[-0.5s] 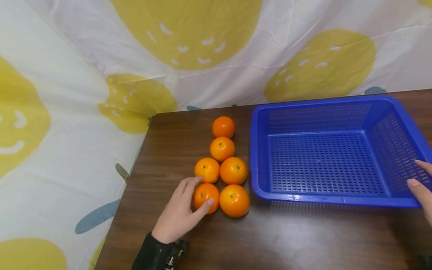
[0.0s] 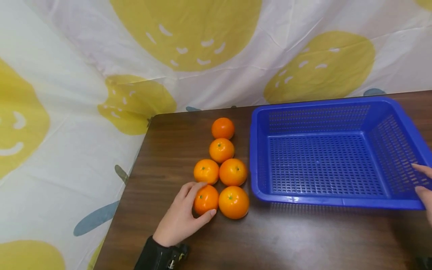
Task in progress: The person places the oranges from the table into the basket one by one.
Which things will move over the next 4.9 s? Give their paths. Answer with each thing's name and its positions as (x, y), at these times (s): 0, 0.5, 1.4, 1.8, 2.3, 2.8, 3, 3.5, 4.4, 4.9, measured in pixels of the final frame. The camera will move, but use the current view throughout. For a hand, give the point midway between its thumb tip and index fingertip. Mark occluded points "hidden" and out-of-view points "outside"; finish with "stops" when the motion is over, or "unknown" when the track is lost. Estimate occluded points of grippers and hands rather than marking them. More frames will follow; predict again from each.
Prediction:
dark orange fruit: (205, 200) (206, 200) (205, 200) (203, 199) (208, 187) (218, 179) (223, 175) (235, 170) (267, 167) (276, 169)
left hand: (209, 192) (210, 194) (208, 193) (205, 192) (211, 183) (221, 174) (226, 171) (238, 168) (267, 167) (276, 170)

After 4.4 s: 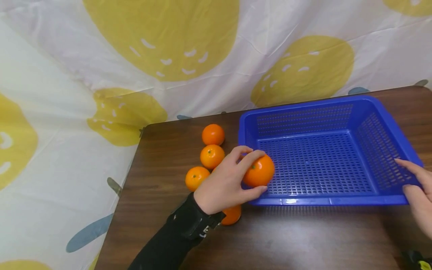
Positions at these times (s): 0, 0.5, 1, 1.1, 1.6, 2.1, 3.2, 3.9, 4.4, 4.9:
dark orange fruit: (258, 170) (267, 172) (273, 172) (273, 173) (276, 174) (278, 176) (277, 178) (274, 179) stops
left hand: (259, 170) (268, 172) (273, 172) (273, 173) (276, 172) (278, 175) (279, 177) (280, 174) (278, 171) (272, 169)

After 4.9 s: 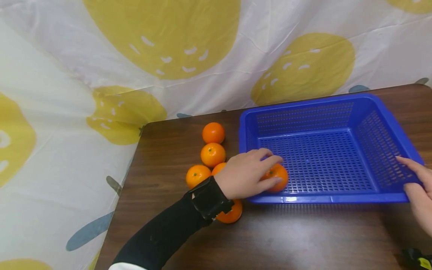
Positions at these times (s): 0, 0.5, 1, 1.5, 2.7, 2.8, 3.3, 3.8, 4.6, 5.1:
left hand: (273, 168) (264, 170) (255, 172) (241, 176) (232, 194) (232, 195) (234, 200) (234, 201) (237, 203) (237, 203)

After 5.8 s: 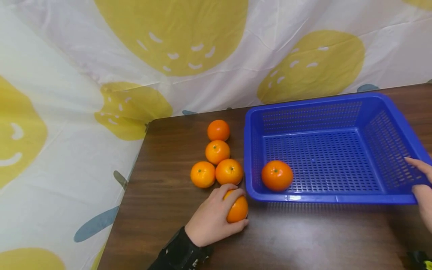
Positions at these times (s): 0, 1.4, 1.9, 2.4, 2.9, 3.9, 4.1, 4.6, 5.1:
large light orange fruit: (234, 206) (230, 189) (230, 181) (237, 173) (244, 170) (271, 166) (277, 166) (291, 165) (300, 165)
left hand: (241, 201) (239, 186) (240, 179) (246, 172) (253, 168) (278, 168) (283, 168) (296, 167) (304, 167)

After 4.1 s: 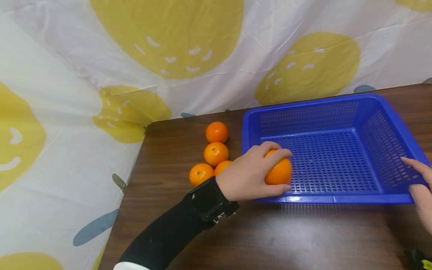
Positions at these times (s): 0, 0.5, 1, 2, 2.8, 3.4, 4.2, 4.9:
large light orange fruit: (275, 167) (289, 166) (298, 165) (310, 156) (309, 161) (311, 169) (314, 172) (314, 176)
left hand: (281, 169) (295, 168) (303, 168) (314, 160) (312, 166) (314, 173) (315, 178) (316, 180)

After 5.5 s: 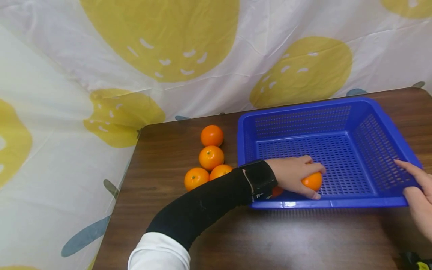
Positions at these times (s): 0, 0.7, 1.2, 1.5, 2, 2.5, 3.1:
left hand: (311, 183) (315, 178) (314, 172) (314, 169) (312, 162) (304, 156) (283, 151)

